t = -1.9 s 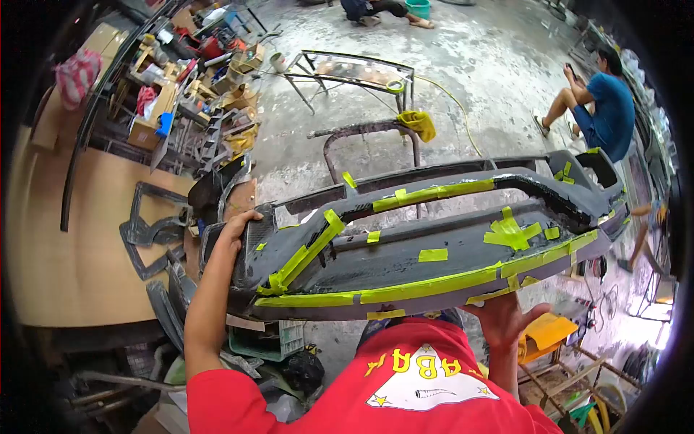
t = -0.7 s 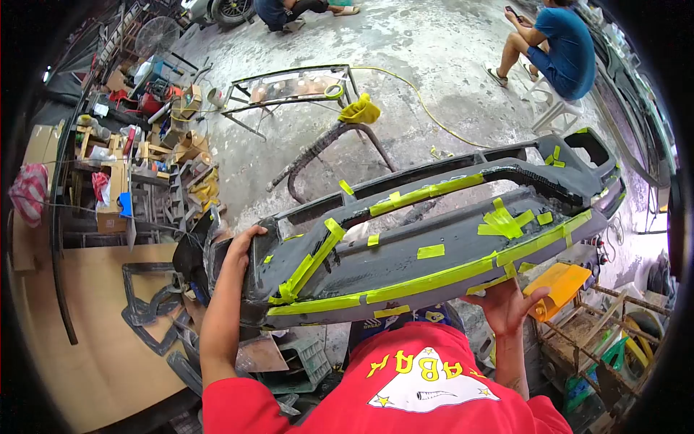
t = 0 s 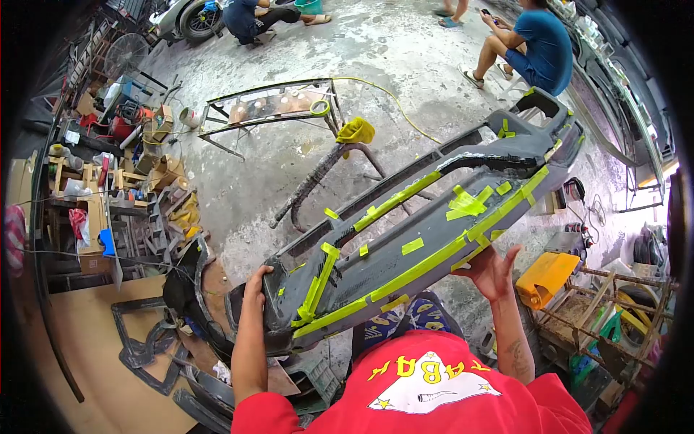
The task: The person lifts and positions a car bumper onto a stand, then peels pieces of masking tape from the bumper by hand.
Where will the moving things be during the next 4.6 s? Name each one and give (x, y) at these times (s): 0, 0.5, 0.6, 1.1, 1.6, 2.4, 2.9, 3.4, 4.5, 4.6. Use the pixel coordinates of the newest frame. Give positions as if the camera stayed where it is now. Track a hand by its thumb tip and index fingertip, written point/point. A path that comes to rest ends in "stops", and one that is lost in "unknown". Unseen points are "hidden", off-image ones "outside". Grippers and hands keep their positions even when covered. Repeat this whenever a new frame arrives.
gray car bumper with yellow-green tape: (407, 228) (392, 225) (389, 225) (381, 219) (382, 202) (396, 222) (398, 223) (400, 228) (404, 222) (404, 224)
left hand: (270, 265)/(273, 267) (268, 272)/(271, 273) (265, 272)/(267, 273) (263, 276)/(266, 277) (252, 266)/(256, 266) (261, 276)/(264, 276) (265, 279)/(267, 278) stops
right hand: (522, 243)/(474, 224) (503, 231)/(458, 219) (494, 224)/(450, 214) (485, 208)/(442, 201) (511, 195)/(457, 181) (521, 217)/(465, 202) (517, 218)/(463, 206) (516, 219)/(463, 209) unknown

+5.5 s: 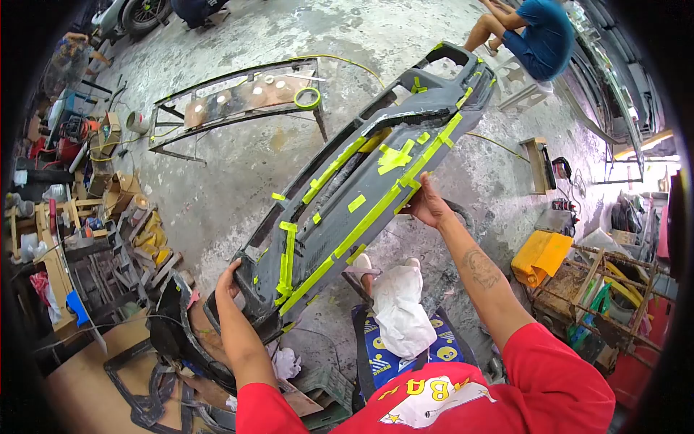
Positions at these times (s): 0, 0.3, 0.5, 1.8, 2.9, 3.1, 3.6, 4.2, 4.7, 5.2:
gray car bumper with yellow-green tape: (352, 195) (351, 193) (362, 189) (381, 165) (376, 191) (370, 195) (375, 206) (391, 197) stops
folding metal tube stand: (358, 288) (358, 288) (358, 288) (400, 231) (411, 262) (405, 259) (416, 272) (416, 270) (419, 265) (419, 265)
left hand: (240, 256)/(246, 259) (236, 255)/(244, 260) (222, 258)/(215, 261) (481, 246)/(468, 241) (487, 271)/(474, 265) (484, 277)/(473, 272) (489, 292)/(478, 287) (490, 292)/(476, 278) (505, 289)/(486, 270) (510, 277)/(485, 262)
right hand: (426, 170)/(397, 173) (426, 167)/(398, 170) (427, 165)/(400, 169) (464, 141)/(454, 129) (473, 171)/(469, 162) (472, 174)/(469, 167) (480, 179)/(475, 170) stops

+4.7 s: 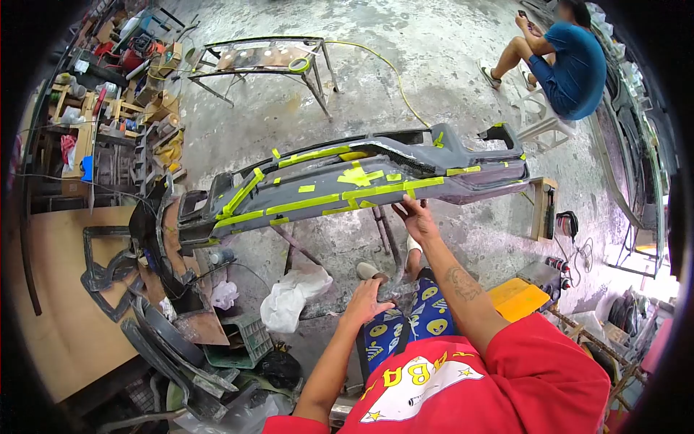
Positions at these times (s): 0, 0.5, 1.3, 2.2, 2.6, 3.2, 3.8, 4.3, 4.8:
gray car bumper with yellow-green tape: (336, 182) (341, 183) (311, 189) stops
left hand: (392, 303)/(382, 277) (398, 294)/(383, 269) (393, 304)/(380, 285) (368, 359)/(366, 352) (388, 368)/(383, 363) (399, 378)/(395, 375) (400, 369)/(396, 367) (391, 380)/(388, 378) (344, 394)/(346, 392)
right hand: (406, 197)/(414, 184) (408, 200)/(412, 189) (451, 258)/(460, 235) (467, 331)/(484, 320) (496, 342)/(498, 334) (507, 318)/(506, 312) (508, 332)/(506, 329) (506, 324)/(505, 318) (447, 345)/(450, 336)

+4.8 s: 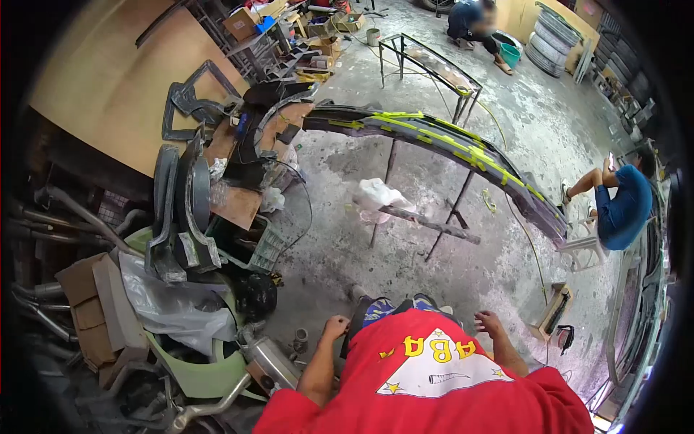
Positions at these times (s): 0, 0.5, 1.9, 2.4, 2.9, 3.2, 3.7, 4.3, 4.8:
large white rag: (380, 199) (380, 199) (380, 199) (380, 199) (380, 199) (380, 199) (387, 197) (355, 178) (285, 187)
left hand: (348, 317)/(348, 319) (291, 289)/(292, 291) (369, 87)/(369, 91) (384, 129)/(381, 133) (387, 148)/(385, 151) (386, 150)/(383, 153) (377, 179)/(380, 176) (339, 144)/(340, 143) (269, 176)/(271, 169)
right hand: (475, 311)/(476, 311) (406, 262)/(413, 261) (396, 152)/(400, 159) (466, 166)/(468, 169) (487, 167)/(493, 165) (484, 166)/(488, 165) (431, 166)/(436, 167) (353, 165)/(353, 154) (266, 164)/(275, 146)

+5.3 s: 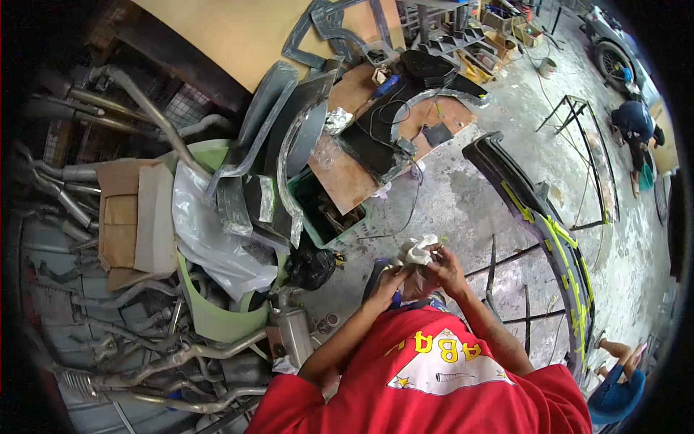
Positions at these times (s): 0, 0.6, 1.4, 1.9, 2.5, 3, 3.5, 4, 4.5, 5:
gray car bumper with yellow-green tape: (555, 244) (555, 244) (555, 244) (555, 244) (555, 244) (555, 244) (569, 281) (569, 281) (555, 290) (558, 286)
large white rag: (418, 258) (341, 189) (347, 122) stops
left hand: (404, 263)/(413, 261) (334, 172)/(327, 175) (377, 184)/(372, 189) (463, 244)/(459, 245) (539, 243)/(537, 240) (549, 245)/(550, 239) (550, 253)/(550, 251) (542, 253)/(541, 251) (517, 223)/(523, 226) (506, 211)/(514, 209)
right hand: (424, 260)/(422, 249) (418, 241)/(426, 240) (440, 315)/(443, 319) (539, 329)/(535, 327) (553, 307)/(546, 303) (549, 262)/(546, 263) (559, 259)/(556, 258) (558, 260)/(556, 259) (565, 346)/(563, 341) (574, 360)/(576, 343)

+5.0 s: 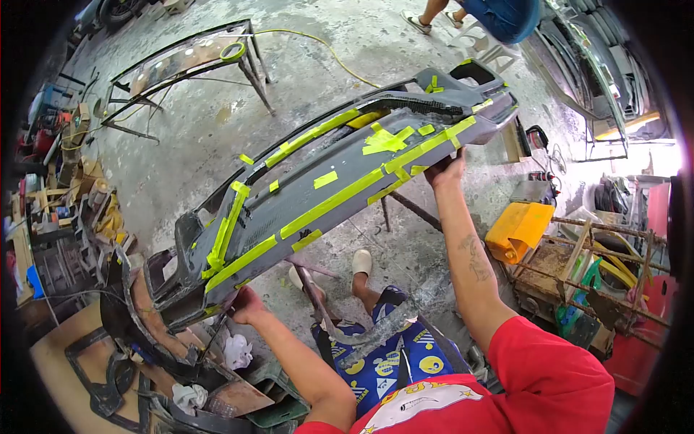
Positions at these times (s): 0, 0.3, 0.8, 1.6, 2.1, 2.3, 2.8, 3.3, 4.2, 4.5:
gray car bumper with yellow-green tape: (325, 182) (322, 181) (325, 187) (329, 190) (326, 182) (324, 182) (322, 177) (316, 170) stops
left hand: (220, 303)/(216, 288) (216, 306)/(213, 288) (212, 318)/(208, 299) (219, 311)/(215, 288) (222, 306)/(219, 286) (224, 308)/(221, 290) (225, 311)/(221, 292) (230, 315)/(227, 301) (271, 272)/(265, 263) (283, 250)/(272, 241)
right hand: (466, 141)/(435, 130) (469, 138)/(438, 122) (466, 131)/(440, 120) (444, 130)/(427, 123) (452, 118)/(428, 110) (449, 113)/(423, 106) (448, 114)/(419, 106) (455, 118)/(423, 111) (413, 123)/(399, 115) (425, 126)/(399, 118)

